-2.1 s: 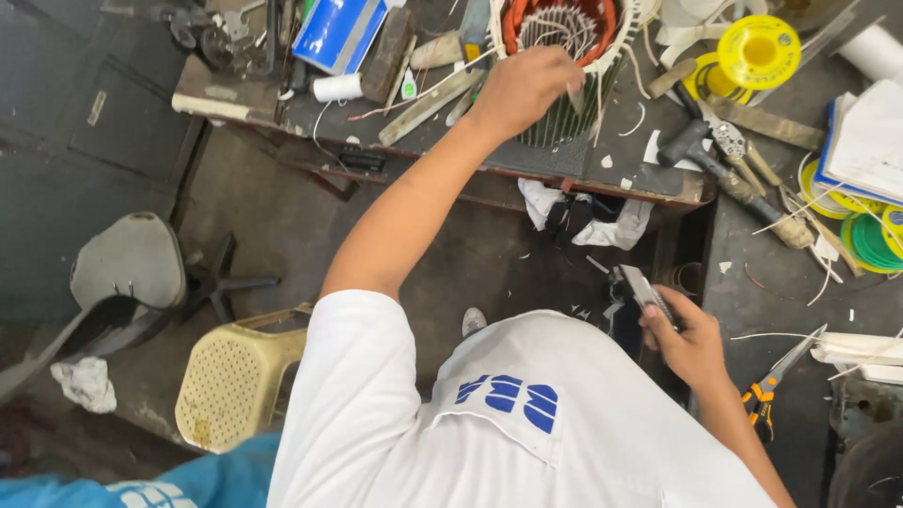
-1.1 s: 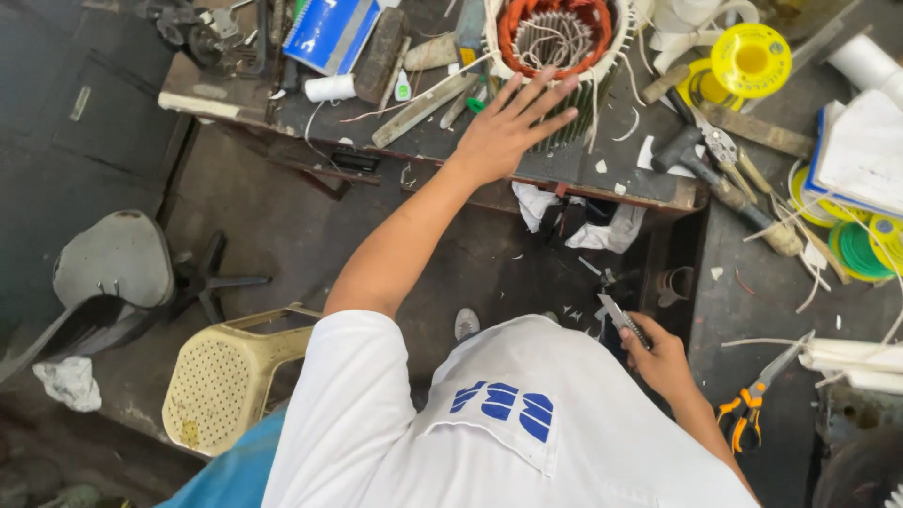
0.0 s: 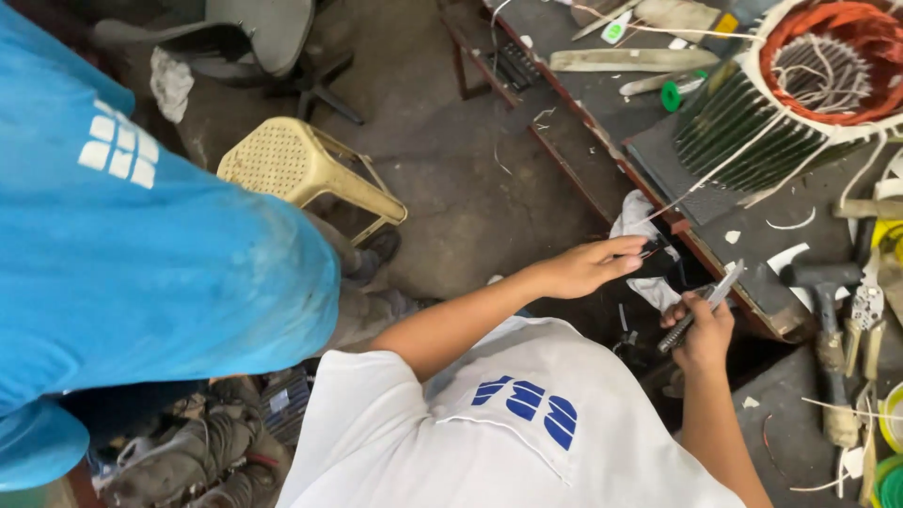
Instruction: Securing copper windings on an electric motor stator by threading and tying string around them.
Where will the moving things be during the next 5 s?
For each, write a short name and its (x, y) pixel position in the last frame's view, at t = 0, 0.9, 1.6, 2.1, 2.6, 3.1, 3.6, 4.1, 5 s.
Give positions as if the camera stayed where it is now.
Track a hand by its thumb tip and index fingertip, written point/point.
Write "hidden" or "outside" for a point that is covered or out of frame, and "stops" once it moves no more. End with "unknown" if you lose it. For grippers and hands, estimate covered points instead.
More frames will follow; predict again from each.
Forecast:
silver utility knife: (704, 303) (769, 265) hidden hidden hidden hidden hidden hidden hidden
white-sleeved copper lead wire: (773, 188) (773, 188) (753, 191) (712, 221) (703, 219) (698, 227) (692, 228) (699, 226) (694, 231)
left hand: (635, 262)/(646, 241) (738, 201)/(752, 172) (655, 281)/(667, 281) (639, 300)/(650, 302) (602, 288)/(620, 285) (604, 286)/(618, 282) (605, 289)/(613, 289) (612, 291)/(615, 294) (602, 293)/(611, 292)
right hand: (685, 295)/(693, 304) (749, 248)/(769, 240) (738, 240)/(739, 241) (723, 248)/(739, 258) (652, 312)/(670, 311) (674, 280)/(676, 276) (701, 269)/(711, 280) (651, 298)/(658, 292) (672, 274)/(670, 261)

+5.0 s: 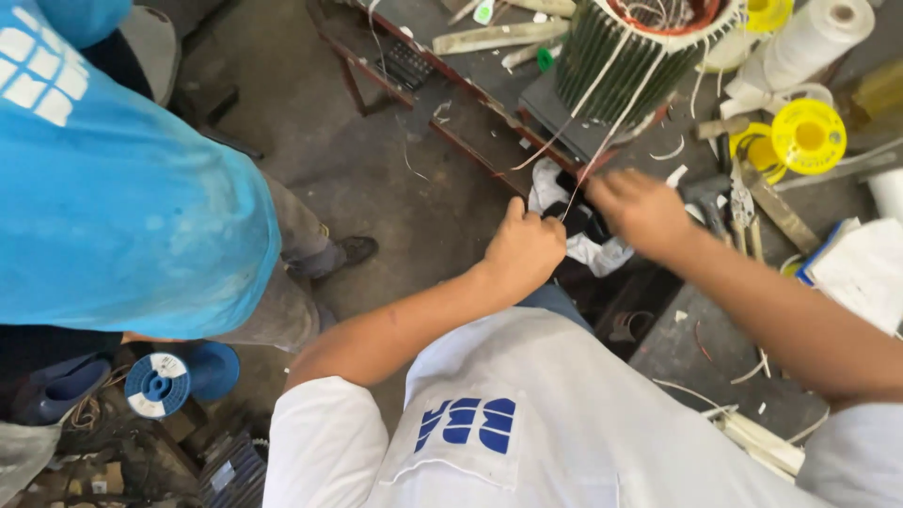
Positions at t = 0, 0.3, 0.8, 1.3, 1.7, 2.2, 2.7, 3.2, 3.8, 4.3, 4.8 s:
silver utility knife: hidden hidden hidden hidden hidden hidden hidden (635, 276) (601, 293) (638, 220) (599, 227)
white-sleeved copper lead wire: (610, 134) (604, 138) (596, 138) (602, 132) (590, 141) (594, 137) (604, 129) (639, 138) (619, 119) stops
left hand: (543, 230)/(550, 227) (537, 230)/(547, 224) (540, 234)/(556, 232) (533, 236)/(551, 232) (532, 232)/(551, 228) (530, 233)/(551, 229) (535, 231)/(548, 230) (498, 228)/(514, 224) (550, 221)/(574, 211) (550, 220)/(566, 219) (533, 226)/(557, 227)
right hand: (598, 200)/(594, 190) (587, 201)/(584, 194) (598, 159)/(604, 161) (576, 216)/(592, 233) (580, 191)/(596, 199) (587, 172)/(603, 183) (608, 169)/(622, 169) (623, 220)/(619, 236) (601, 276)/(591, 271) (639, 233)/(636, 207) (613, 243)/(612, 215)

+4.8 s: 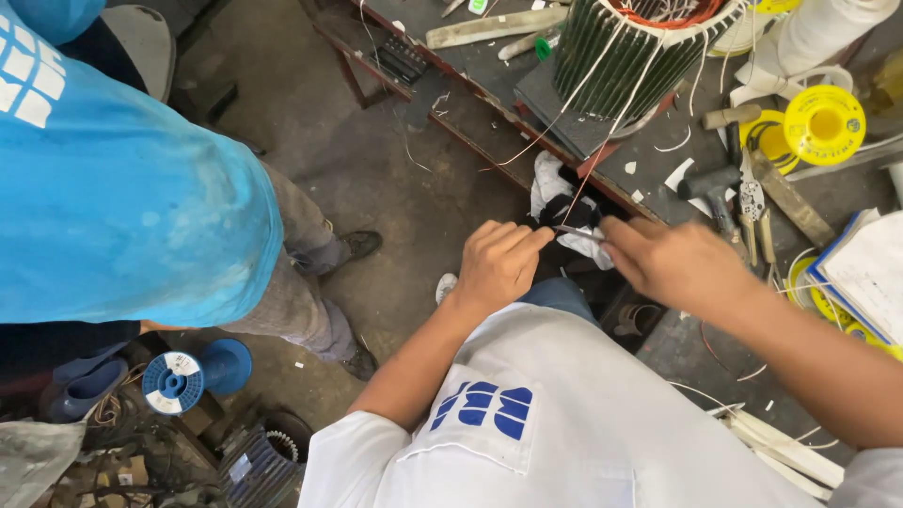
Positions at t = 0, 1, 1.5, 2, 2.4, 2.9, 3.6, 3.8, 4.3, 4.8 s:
silver utility knife: (593, 236) (602, 213) (602, 192) (633, 152) (610, 174) (598, 186) (608, 169) (568, 240) (600, 219) (640, 255)
white-sleeved copper lead wire: (611, 131) (612, 132) (613, 117) (609, 130) (604, 125) (600, 127) (594, 140) (601, 132) (601, 125) (618, 122)
left hand: (523, 239)/(548, 240) (529, 242)/(550, 237) (528, 240)/(546, 235) (523, 238)/(544, 234) (522, 238)/(541, 235) (517, 240)/(533, 236) (521, 235)/(537, 233) (517, 236)/(533, 233) (510, 239)/(527, 233) (524, 217)/(577, 218)
right hand: (607, 253)/(607, 224) (619, 221)/(619, 211) (619, 223)/(615, 201) (638, 170)/(645, 151) (614, 194)/(617, 182) (612, 209)/(618, 199) (621, 190)/(627, 174) (584, 257)/(581, 242) (604, 233)/(605, 210) (653, 215)/(632, 226)

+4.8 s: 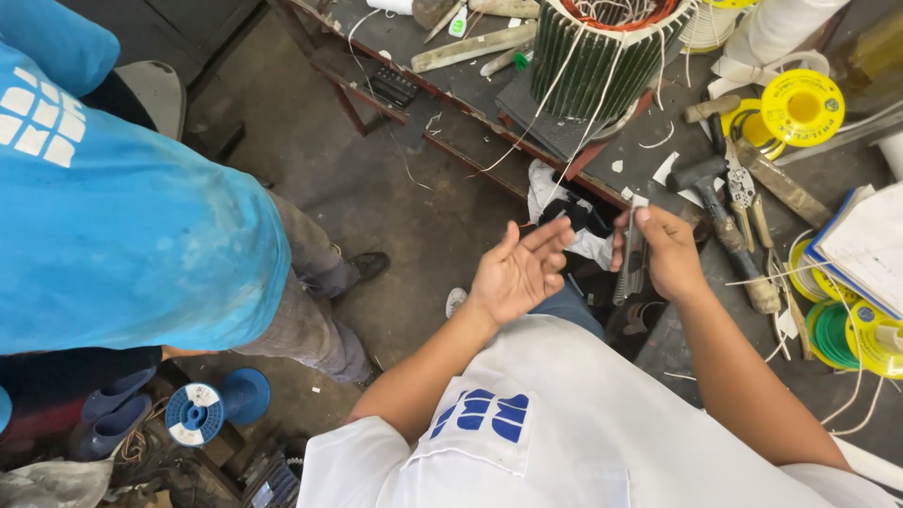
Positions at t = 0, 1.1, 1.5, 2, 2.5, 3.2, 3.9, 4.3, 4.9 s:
silver utility knife: (631, 251) (561, 217) (578, 185) hidden hidden hidden hidden hidden hidden
left hand: (512, 223)/(563, 220) (532, 236)/(542, 230) (533, 234)/(540, 230) (534, 235)/(541, 227) (528, 237)/(535, 227) (525, 239)/(531, 229) (522, 245)/(520, 245) (525, 247)/(523, 251) (529, 248)/(526, 254)
right hand: (639, 211)/(620, 223) (569, 213)/(580, 218) (579, 204)/(597, 200) (595, 211)/(607, 213) (583, 195)/(598, 189) (575, 172)/(591, 170) (575, 159)/(589, 162) (581, 154)/(592, 154) (568, 229)/(575, 230)

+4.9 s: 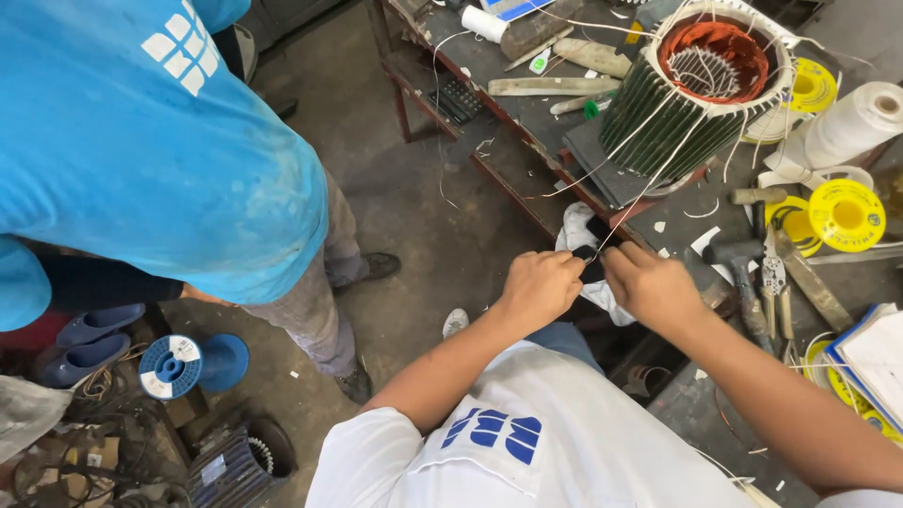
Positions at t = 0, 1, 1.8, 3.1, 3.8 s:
white-sleeved copper lead wire: (656, 175) (648, 173) (648, 176) (653, 179) (633, 154)
left hand: (574, 277)/(569, 282) (575, 276)/(570, 276) (571, 276)/(572, 273) (533, 246)/(583, 270) (584, 234)/(574, 224)
right hand: (612, 268)/(619, 271) (634, 222)/(642, 222) (641, 205)/(653, 207) (633, 282)/(626, 291) (624, 330)/(635, 314)

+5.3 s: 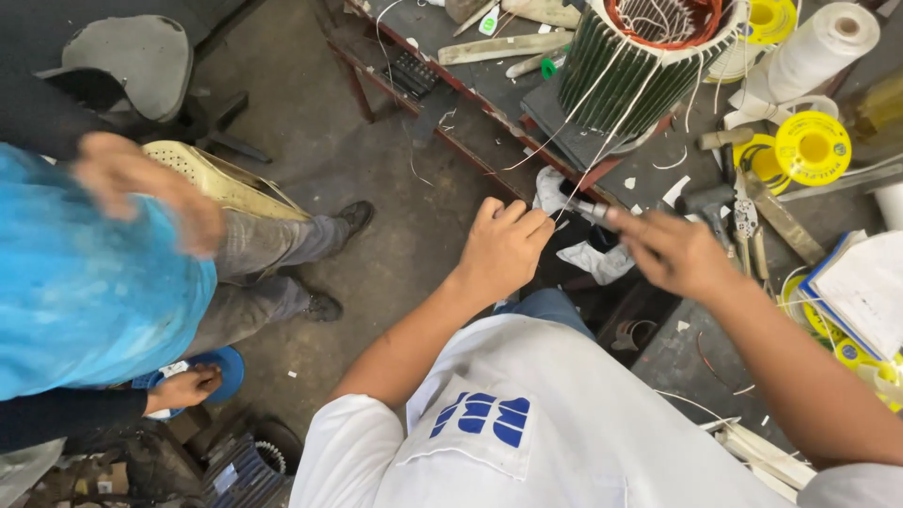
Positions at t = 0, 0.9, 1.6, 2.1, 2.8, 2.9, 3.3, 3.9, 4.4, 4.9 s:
silver utility knife: (604, 214) (620, 175) (595, 192) (577, 217) (575, 236) (620, 186) (671, 235) (633, 271) (695, 222) (661, 242)
left hand: (541, 232)/(550, 228) (527, 238)/(538, 233) (527, 240)/(529, 240) (525, 244)/(528, 247) (519, 243)/(527, 242) (523, 243)/(529, 244) (509, 264)/(513, 269) (515, 199)/(531, 192) (541, 213)/(546, 211) (544, 194)/(572, 196)
right hand: (628, 242)/(607, 220) (632, 212)/(622, 180) (619, 233)/(602, 196) (609, 245)/(588, 219) (602, 265)/(578, 240) (630, 211)/(620, 181) (675, 254)/(691, 223) (641, 286)/(646, 259) (697, 240)/(712, 210) (667, 261)/(672, 230)

